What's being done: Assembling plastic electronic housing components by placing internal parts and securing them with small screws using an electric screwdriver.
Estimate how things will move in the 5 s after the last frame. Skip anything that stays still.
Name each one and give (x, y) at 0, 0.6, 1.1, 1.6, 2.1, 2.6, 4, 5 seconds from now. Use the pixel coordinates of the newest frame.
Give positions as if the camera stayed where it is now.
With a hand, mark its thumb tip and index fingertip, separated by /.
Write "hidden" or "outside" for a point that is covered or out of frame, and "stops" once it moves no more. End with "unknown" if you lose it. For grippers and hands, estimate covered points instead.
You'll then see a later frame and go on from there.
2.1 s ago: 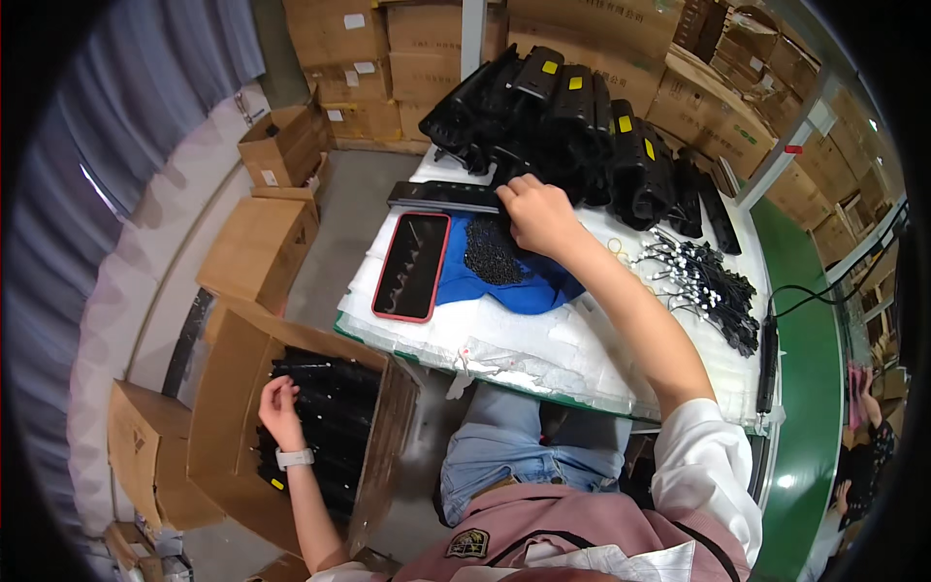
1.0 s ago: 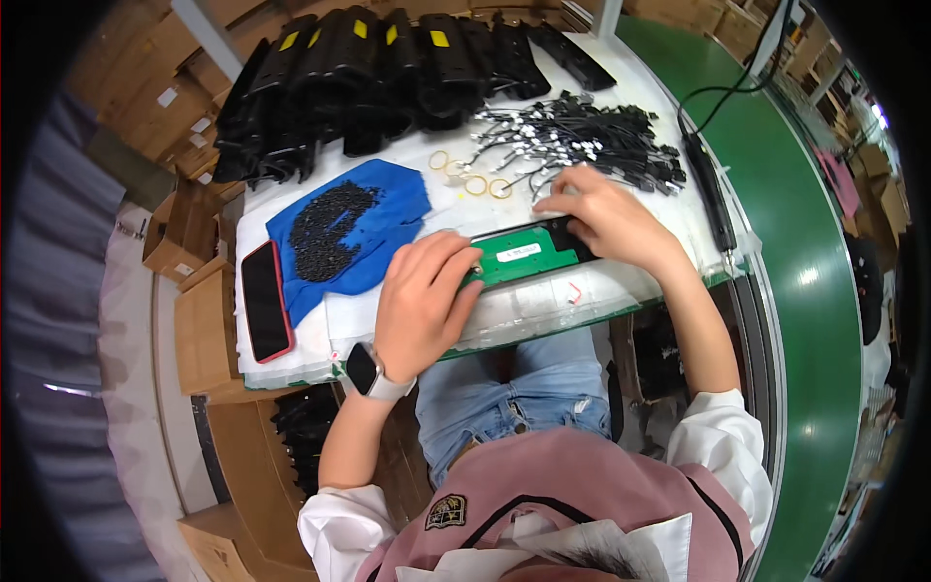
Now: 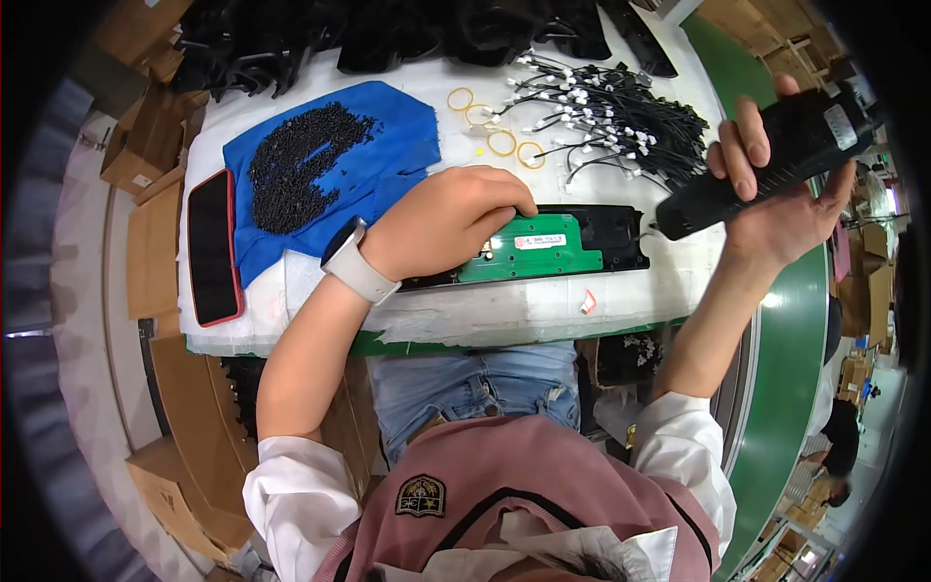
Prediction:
black electric screwdriver: (768, 157) (707, 157) (702, 134) (714, 158) (686, 145) (665, 139) (695, 163) (591, 119)
left hand: (506, 218)/(529, 208) (516, 243)/(529, 224) (517, 242)/(527, 223) (535, 238)/(538, 208) (513, 226)/(505, 218) (512, 234)/(505, 224) (493, 169)/(498, 174) (486, 165)/(502, 176)
right hand: (851, 171)/(769, 71) (846, 224)/(699, 93) (840, 188)/(651, 100) (860, 208)/(708, 74) (838, 184)/(659, 65) (823, 175)/(606, 92) (861, 202)/(749, 76) (789, 115)/(520, 73)

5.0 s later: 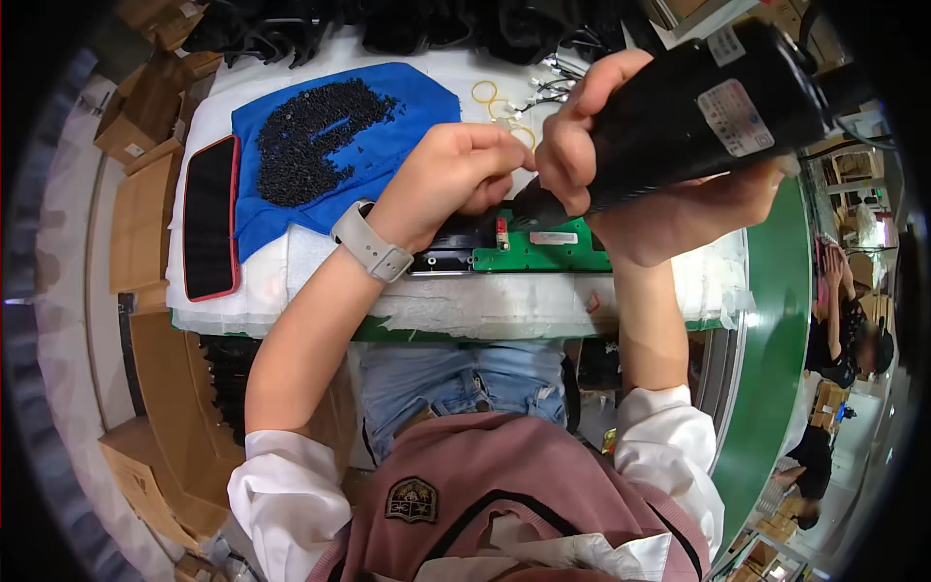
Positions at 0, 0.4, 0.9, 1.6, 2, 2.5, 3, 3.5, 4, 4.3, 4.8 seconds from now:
black electric screwdriver: (669, 128) (721, 172) (723, 189) (673, 185) (678, 183) (722, 204) (715, 195) (729, 207) (732, 246) (716, 244) (715, 294)
left hand: (514, 158)/(527, 171) (529, 224)/(535, 215) (509, 209)/(490, 207) (521, 192)/(513, 210) (500, 230)/(513, 228) (518, 206)/(510, 214) (489, 155)/(487, 194) (534, 219)/(538, 206) (526, 223)/(510, 220) (506, 180)/(487, 213) (531, 213)/(506, 229)
right hand: (810, 151)/(579, 74) (845, 208)/(754, 94) (847, 208)/(774, 121) (828, 227)/(646, 115) (820, 229)/(644, 122) (844, 240)/(738, 145) (838, 233)/(692, 142) (841, 251)/(712, 153) (841, 308)/(766, 200) (830, 307)/(720, 197) (740, 290)/(683, 272)

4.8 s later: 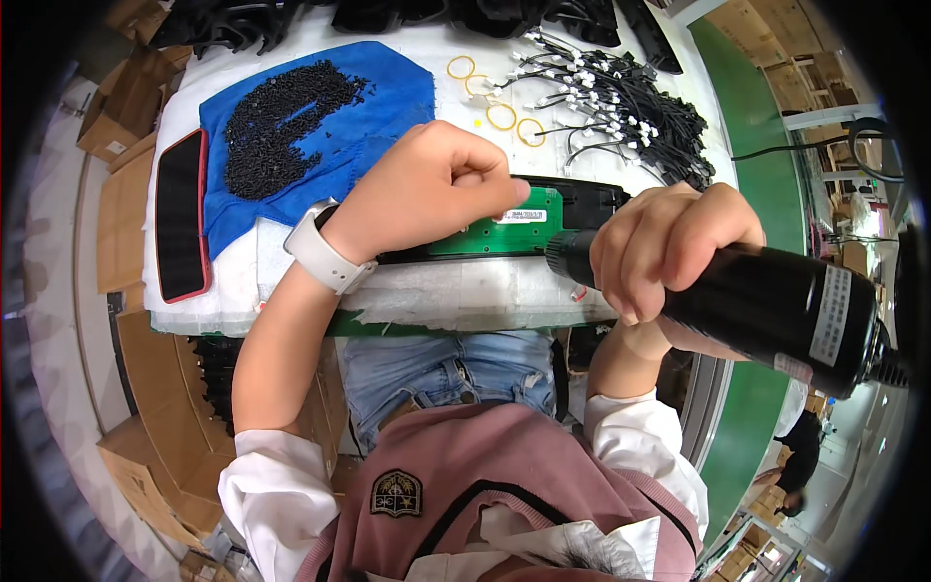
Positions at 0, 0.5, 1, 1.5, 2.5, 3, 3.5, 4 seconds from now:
black electric screwdriver: (716, 294) (728, 255) (683, 235) (647, 278) (664, 256) (741, 252) (744, 264) (742, 264)
left hand: (510, 196)/(484, 213) (518, 250)/(520, 228) (490, 168)/(465, 176) (480, 142)/(454, 178) (492, 215)/(499, 212) (500, 217)/(491, 217) (472, 138)/(437, 178) (499, 166)/(473, 205)
right hand: (746, 292)/(679, 266) (857, 361)/(780, 196) (832, 350)/(705, 180) (692, 292)/(613, 229) (802, 344)/(657, 193) (851, 339)/(790, 201) (830, 356)/(756, 217) (829, 349)/(760, 227)

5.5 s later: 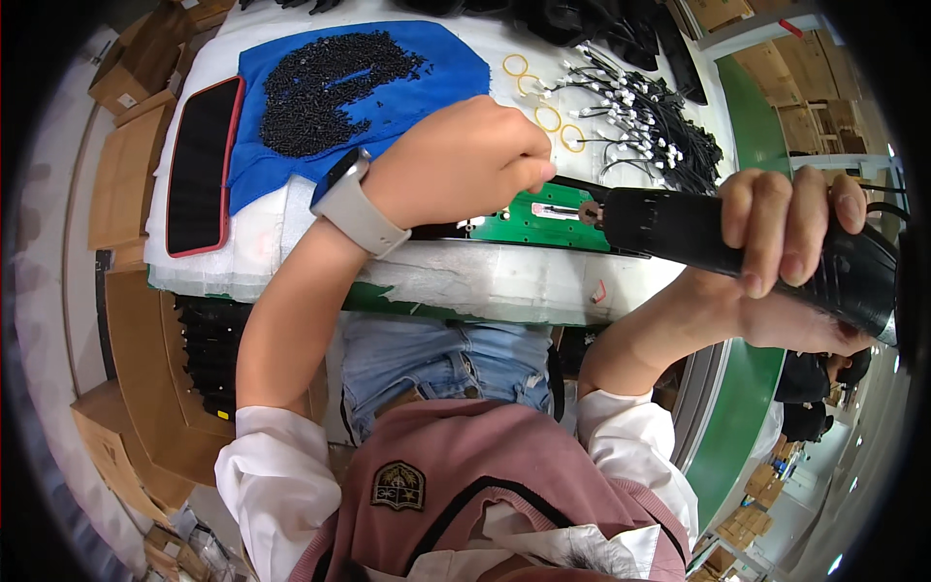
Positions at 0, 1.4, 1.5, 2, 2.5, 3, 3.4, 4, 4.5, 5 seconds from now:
long black plastic housing panel: (522, 212) (522, 212) (522, 212) (522, 212) (522, 212) (522, 212) (522, 212) (522, 212) (522, 212) (512, 178)
green circuit board: (547, 215) (547, 215) (547, 215) (547, 215) (547, 215) (547, 215) (547, 215) (547, 215) (535, 195) (519, 67)
black electric screwdriver: (754, 244) (675, 237) (666, 237) (669, 240) (658, 234) (679, 179) (752, 209) (754, 261) (716, 253) (726, 252)
left hand: (544, 180)/(525, 177) (530, 102)/(493, 141) (530, 108)/(494, 144) (544, 120)/(511, 141) (543, 123)/(511, 142) (541, 128)/(523, 151) (566, 128)/(530, 176) (531, 113)/(486, 151) (485, 163)/(453, 174) (461, 54)/(424, 80)
right hand: (868, 363)/(854, 220) (789, 372)/(663, 155) (782, 372)/(656, 152) (779, 386)/(659, 170) (778, 398)/(612, 147) (826, 274)/(669, 100) (850, 295)/(841, 179) (791, 252)/(755, 232) (708, 213)/(729, 206) (648, 190)/(657, 181)

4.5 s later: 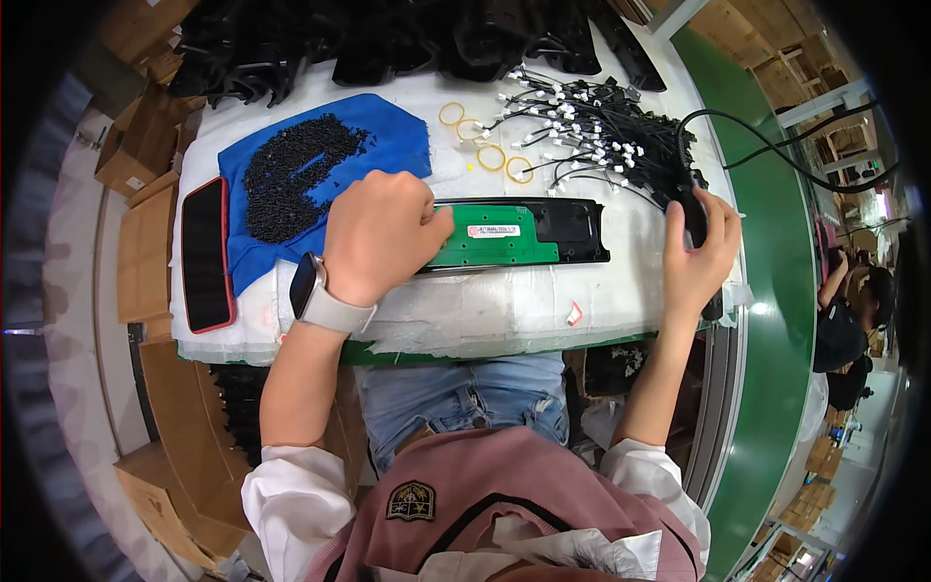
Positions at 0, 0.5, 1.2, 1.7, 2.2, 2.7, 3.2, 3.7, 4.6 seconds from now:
green circuit board: (489, 234) (447, 118) (461, 145) stops
left hand: (439, 215)/(413, 231) (394, 122)/(371, 152) (404, 128)/(399, 169) (460, 15)/(447, 65) outside unknown
right hand: (680, 205)/(701, 192) (605, 201)/(612, 189) (640, 176)/(649, 162) unknown

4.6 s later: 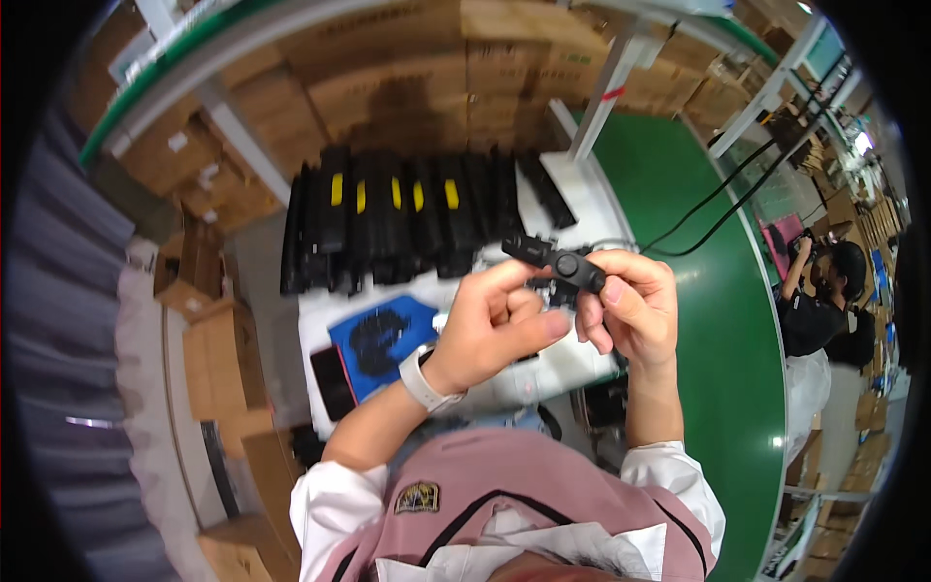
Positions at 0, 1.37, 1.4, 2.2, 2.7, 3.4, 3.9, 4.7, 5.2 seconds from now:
green circuit board: (457, 318) (457, 318) (457, 318) (457, 318) (461, 319) (481, 364) stops
black button strip: (556, 262) (470, 368) (468, 368) (474, 369) (486, 368) hidden hidden hidden hidden
left hand: (557, 313)/(569, 270) (456, 374)/(449, 375) (455, 375)/(448, 376) (397, 341)/(407, 342) (384, 314)/(387, 302) (406, 313)/(414, 307) (438, 314)/(442, 313) (492, 358)/(490, 360) (454, 328)/(461, 325)
right hand: (611, 281)/(581, 260) (487, 367)/(488, 362) (486, 368)/(486, 363) (485, 367)/(487, 364) (469, 312)/(457, 300) (489, 356)/(482, 349) (502, 348)/(495, 325) (598, 303)/(616, 290) (625, 289)/(614, 272)

